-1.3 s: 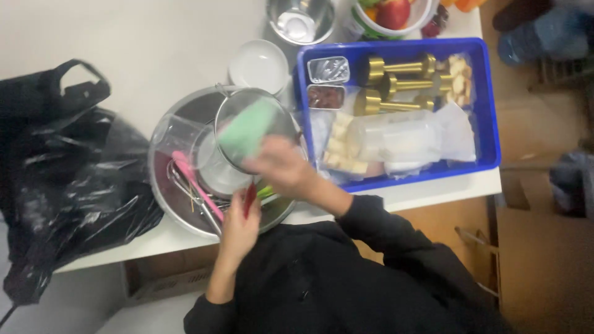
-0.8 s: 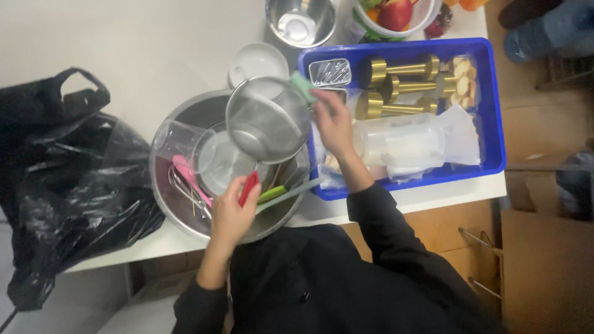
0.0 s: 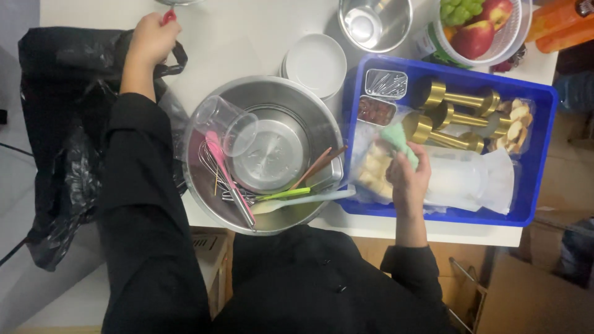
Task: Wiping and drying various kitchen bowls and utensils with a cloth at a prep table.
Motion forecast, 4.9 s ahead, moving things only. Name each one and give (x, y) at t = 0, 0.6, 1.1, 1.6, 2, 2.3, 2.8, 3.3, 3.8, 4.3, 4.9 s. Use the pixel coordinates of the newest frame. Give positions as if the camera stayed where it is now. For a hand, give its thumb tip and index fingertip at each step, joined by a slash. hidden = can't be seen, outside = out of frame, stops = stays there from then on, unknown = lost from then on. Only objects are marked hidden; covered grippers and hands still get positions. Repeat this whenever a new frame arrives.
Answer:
red-handled metal mesh strainer: (176, 3) (181, 37) stops
green and pink cloth: (399, 144) (396, 159) (401, 150) (384, 167) (288, 197) (287, 201) (305, 177) (341, 139) (314, 144) (313, 138) (385, 49)
pale blue spatula with cream head: (303, 199) (303, 199) (301, 198) (266, 199) (252, 170) (231, 161) (177, 147) (332, 154) (323, 108) (322, 112) (389, 60)
black plastic bag: (74, 130) (74, 130) (74, 130) (74, 130) (74, 130) (74, 130) (74, 130) (74, 130) (74, 130) (74, 130) (99, 158)
left hand: (174, 26)/(172, 29) (178, 63)/(173, 63) (296, 210)/(297, 201) (277, 202)/(275, 199) (249, 160)/(257, 173) (212, 142)/(225, 157) (129, 132)/(155, 146) (302, 223)/(311, 202) (294, 201)/(288, 186) (292, 194)/(284, 177) (171, 247)/(169, 231)
right hand: (400, 153)/(404, 146) (408, 173)/(407, 158) (410, 169)/(412, 142) (423, 173)/(393, 159) (277, 214)/(275, 197) (279, 211)/(273, 185) (317, 189)/(306, 165) (338, 141)/(321, 136) (306, 154)/(301, 146) (303, 158)/(302, 149) (387, 64)/(398, 59)

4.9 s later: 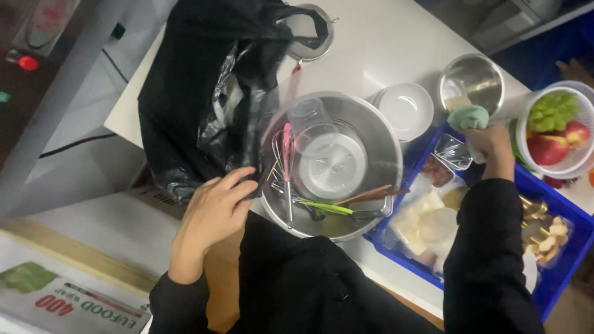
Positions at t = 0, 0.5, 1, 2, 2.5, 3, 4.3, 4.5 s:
green and pink cloth: (469, 119) (489, 111) (525, 121) (342, 179) (445, 186) (411, 177) (476, 106) (473, 106)
pale blue spatula with cream head: (467, 130) (465, 115) stops
black plastic bag: (213, 97) (205, 104) (171, 71) (175, 60) stops
metal wire whisk: (285, 176) (285, 176) (285, 176) (324, 190) (403, 199) (374, 189) (477, 101) (478, 99)
small orange silicone spatula: (364, 196) (364, 196) (364, 196) hidden hidden hidden (387, 182) (378, 187)
left hand: (248, 200)/(253, 186) (237, 187)/(230, 143) (166, 131)/(154, 87) (338, 211)/(332, 190) (389, 228)/(390, 211) (366, 209)/(376, 219) (381, 193)/(371, 185) (370, 184)/(360, 182)
right hand: (466, 132)/(476, 132) (479, 120)/(488, 124) (512, 131)/(526, 123) (349, 193)/(343, 178) (492, 194)/(470, 156) (423, 180)/(417, 163) (488, 113)/(494, 105) (484, 104)/(489, 105)

